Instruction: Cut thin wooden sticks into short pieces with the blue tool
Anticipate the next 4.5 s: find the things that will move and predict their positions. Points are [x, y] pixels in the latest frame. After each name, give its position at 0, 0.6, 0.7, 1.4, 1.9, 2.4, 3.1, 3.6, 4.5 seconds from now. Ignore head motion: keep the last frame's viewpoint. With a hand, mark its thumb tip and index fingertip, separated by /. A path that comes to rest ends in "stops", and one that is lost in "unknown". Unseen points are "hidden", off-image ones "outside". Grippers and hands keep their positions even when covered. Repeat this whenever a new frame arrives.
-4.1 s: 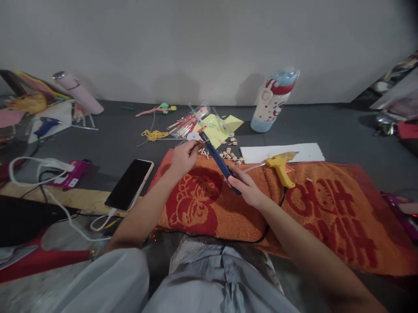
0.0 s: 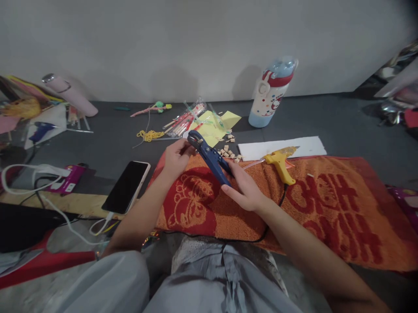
right hand: [220, 186]/[219, 161] [223, 182]/[218, 163] [223, 181]/[219, 163] [224, 177]/[218, 164] [224, 175]/[218, 171] [227, 173]/[227, 181] [229, 171]/[230, 181] [230, 169]/[228, 181] [229, 171]/[225, 180]

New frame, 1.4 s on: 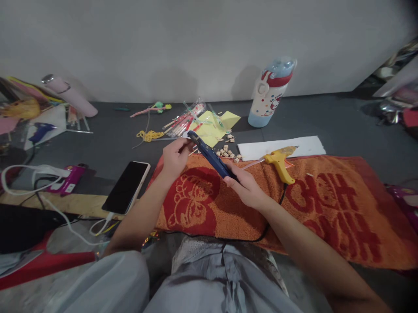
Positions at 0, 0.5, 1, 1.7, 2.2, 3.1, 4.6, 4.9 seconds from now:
right hand: [224, 177]/[218, 164] [224, 175]/[218, 171] [227, 173]/[227, 181] [229, 170]/[230, 180] [229, 169]/[228, 181] [228, 171]/[225, 180] [225, 171]/[222, 181] [223, 173]/[221, 182]

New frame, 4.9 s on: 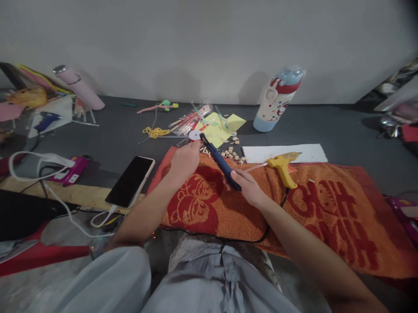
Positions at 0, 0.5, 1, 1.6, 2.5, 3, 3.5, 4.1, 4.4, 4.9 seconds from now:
blue cutting pliers: [219, 159] [218, 160] [219, 160] [223, 148] [219, 148] [226, 151] [218, 156] [221, 158] stops
thin wooden stick: [189, 144] [189, 145] [189, 145] [194, 140] [192, 138] [198, 139] [195, 141] [198, 142] stops
left hand: [199, 146]/[199, 148] [200, 147]/[198, 148] [199, 146]/[198, 149] [216, 153]/[211, 157] [230, 165]/[224, 157] [212, 150]/[211, 145] [196, 144]/[200, 141] [198, 143]/[201, 147] [198, 145]/[201, 151] [199, 148]/[202, 150]
right hand: [230, 172]/[226, 182] [230, 172]/[229, 186] [230, 173]/[230, 187] [231, 169]/[225, 162] [225, 171]/[221, 162] [232, 167]/[226, 170] [229, 174]/[225, 180] stops

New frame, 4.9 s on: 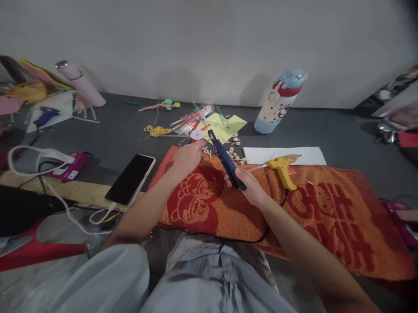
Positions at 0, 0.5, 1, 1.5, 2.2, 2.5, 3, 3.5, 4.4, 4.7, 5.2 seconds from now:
blue cutting pliers: [225, 157] [220, 159] [220, 160] [220, 160] [220, 159] [219, 159] [218, 158] [218, 158] [222, 148] stops
left hand: [200, 147]/[203, 149] [201, 145]/[200, 148] [201, 146]/[202, 149] [201, 146]/[202, 147] [201, 146]/[202, 148] [202, 146]/[202, 147] [201, 146]/[202, 148] [201, 147]/[201, 148] [231, 165]/[226, 162] stops
right hand: [235, 169]/[228, 178] [230, 172]/[227, 178] [229, 172]/[226, 178] [229, 172]/[226, 177] [229, 172]/[226, 178] [228, 173]/[225, 177] [228, 173]/[223, 173] [227, 173]/[222, 172] [230, 171]/[222, 161] stops

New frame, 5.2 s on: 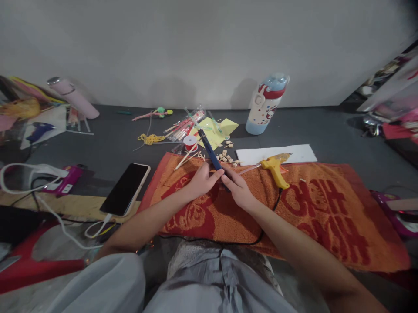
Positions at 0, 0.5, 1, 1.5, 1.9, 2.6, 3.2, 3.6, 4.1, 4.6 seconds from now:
blue cutting pliers: [211, 153] [214, 153] [213, 158] [213, 157] [227, 154] [218, 158] [212, 163] [211, 163] [211, 162] [213, 159]
thin wooden stick: [187, 155] [188, 156] [193, 153] [197, 150] [195, 148] [192, 147] [191, 147] [191, 148] [190, 149] hidden
left hand: [223, 169]/[219, 167] [221, 165]/[220, 165] [195, 150]/[198, 145] [199, 151]/[201, 157] [198, 144]/[201, 150] [199, 144]/[196, 148] [194, 148]/[198, 151] [193, 151]/[198, 151] [192, 151]/[197, 154] [196, 151]/[197, 148]
right hand: [220, 175]/[215, 167] [222, 173]/[217, 166] [220, 176]/[216, 167] [221, 174]/[216, 172] [243, 157]/[225, 169] [225, 177]/[219, 169] [219, 184]/[215, 169] [219, 181]/[214, 169] [220, 180]/[214, 175] [222, 176]/[216, 175]

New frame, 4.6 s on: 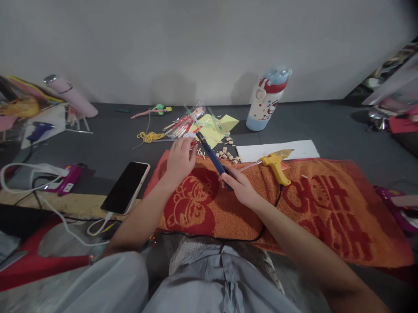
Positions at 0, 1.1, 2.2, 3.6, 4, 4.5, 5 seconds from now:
blue cutting pliers: [212, 156] [211, 150] [212, 149] [213, 150] [213, 150] [223, 147] [218, 148]
left hand: [196, 148]/[196, 145] [225, 169]/[220, 164] [226, 166]/[219, 164] [226, 163]/[220, 168] [226, 163]/[219, 168] [235, 157]/[229, 160] [231, 162]/[227, 162]
right hand: [222, 174]/[216, 173] [219, 175]/[213, 165] [218, 171]/[212, 169] [218, 169]/[211, 170] [217, 170]/[211, 168] [225, 168]/[218, 160] [222, 172]/[216, 163]

